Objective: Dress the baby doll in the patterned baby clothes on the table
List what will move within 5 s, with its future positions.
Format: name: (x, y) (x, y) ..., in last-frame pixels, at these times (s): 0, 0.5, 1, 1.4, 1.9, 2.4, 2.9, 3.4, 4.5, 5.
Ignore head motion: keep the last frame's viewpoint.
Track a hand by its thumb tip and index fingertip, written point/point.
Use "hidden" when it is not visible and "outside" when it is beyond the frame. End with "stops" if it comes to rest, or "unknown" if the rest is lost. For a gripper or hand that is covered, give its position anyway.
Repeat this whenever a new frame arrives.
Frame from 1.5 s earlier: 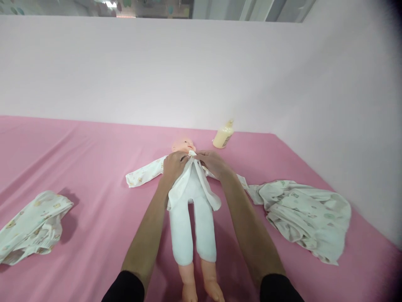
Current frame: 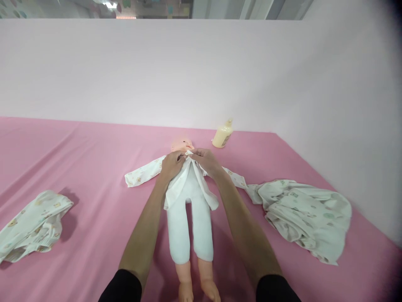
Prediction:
right hand: (188, 155)/(188, 156) (188, 154)/(187, 154) (188, 154)/(189, 154) (188, 155)/(187, 153) (188, 155)/(186, 152) (188, 155)/(186, 152) (189, 155)/(187, 151) (192, 154)/(190, 155) (189, 152)/(189, 152) (190, 157)/(195, 161)

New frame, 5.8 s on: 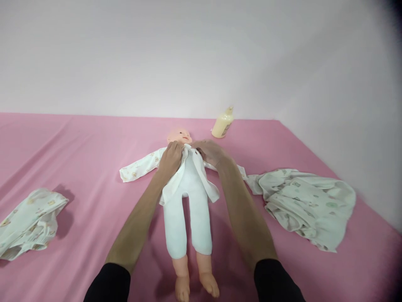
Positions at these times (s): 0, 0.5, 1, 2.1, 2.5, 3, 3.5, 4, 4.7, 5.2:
left hand: (184, 150)/(184, 151) (183, 150)/(184, 151) (181, 151)/(182, 154) (179, 151)/(181, 147) (177, 151)/(181, 152) (176, 151)/(180, 152) (178, 151)/(180, 153) (178, 151)/(179, 154) (177, 150)/(179, 152) (177, 162)/(176, 163)
right hand: (191, 149)/(198, 150) (187, 147)/(193, 150) (184, 151)/(191, 153) (182, 151)/(187, 151) (184, 152)/(185, 150) (183, 152)/(182, 154) (183, 152)/(184, 156) (187, 150)/(180, 155) (192, 148)/(189, 149) (186, 161)/(195, 158)

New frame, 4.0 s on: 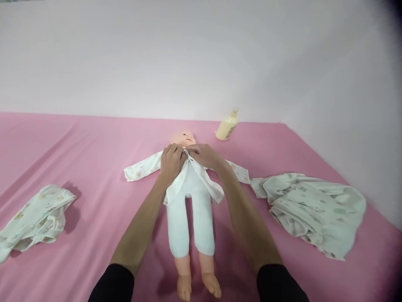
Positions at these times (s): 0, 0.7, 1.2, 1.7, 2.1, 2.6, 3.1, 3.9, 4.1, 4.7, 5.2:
left hand: (182, 152)/(182, 155) (181, 151)/(183, 153) (181, 162)/(180, 163) (189, 165)/(189, 160) (189, 162)/(189, 164) (186, 156)/(188, 162) (187, 155)/(188, 161) (187, 155)/(188, 159) (187, 155)/(188, 159) (189, 155)/(189, 157) (191, 155)/(192, 155)
right hand: (191, 151)/(184, 155) (196, 149)/(193, 150) (189, 162)/(199, 159) (194, 160)/(201, 161) (193, 159)/(197, 161) (195, 160)/(200, 160) (199, 154)/(200, 156) (197, 159)/(196, 159) (197, 159)/(195, 159) (200, 154)/(198, 155) (196, 154)/(194, 154)

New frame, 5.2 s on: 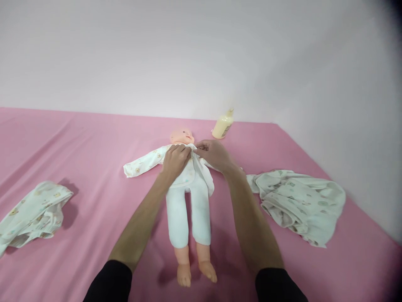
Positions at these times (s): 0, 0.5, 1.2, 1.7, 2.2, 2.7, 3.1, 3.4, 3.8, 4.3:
right hand: (194, 150)/(192, 151) (194, 149)/(191, 150) (193, 149)/(190, 149) (191, 153)/(191, 152) (195, 151)/(193, 152) (203, 153)/(205, 156) (197, 151)/(198, 155) (197, 152)/(198, 158) (200, 156)/(197, 161) (199, 156)/(199, 162)

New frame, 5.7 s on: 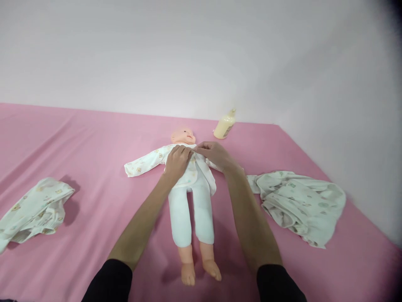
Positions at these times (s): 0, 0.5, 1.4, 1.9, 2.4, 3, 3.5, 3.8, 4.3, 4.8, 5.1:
left hand: (192, 152)/(190, 154) (191, 151)/(191, 156) (188, 151)/(188, 159) (186, 148)/(182, 157) (187, 149)/(187, 156) (185, 149)/(186, 156) (185, 150)/(187, 155) (185, 150)/(187, 155) (186, 150)/(187, 155) (186, 149)/(189, 152) (188, 151)/(187, 149)
right hand: (194, 150)/(196, 154) (193, 152)/(194, 152) (191, 150)/(189, 153) (189, 150)/(188, 155) (189, 152)/(186, 153) (190, 152)/(186, 151) (190, 153)/(188, 153) (191, 153)/(189, 153) (191, 153)/(189, 154) (191, 151)/(189, 151) (190, 150)/(189, 151)

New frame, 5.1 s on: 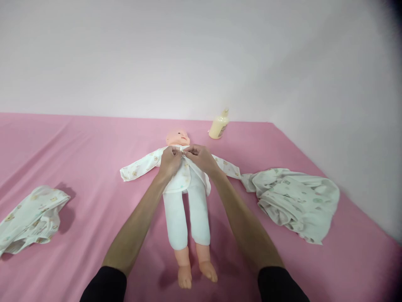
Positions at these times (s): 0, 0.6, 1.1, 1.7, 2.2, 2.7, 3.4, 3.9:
left hand: (182, 153)/(181, 151) (186, 154)/(184, 150) (186, 153)/(183, 147) (186, 153)/(185, 150) (184, 156)/(185, 159) stops
right hand: (184, 152)/(183, 153) (184, 152)/(184, 153) (187, 152)/(187, 151) (190, 152)/(190, 151) (190, 153)/(189, 155) stops

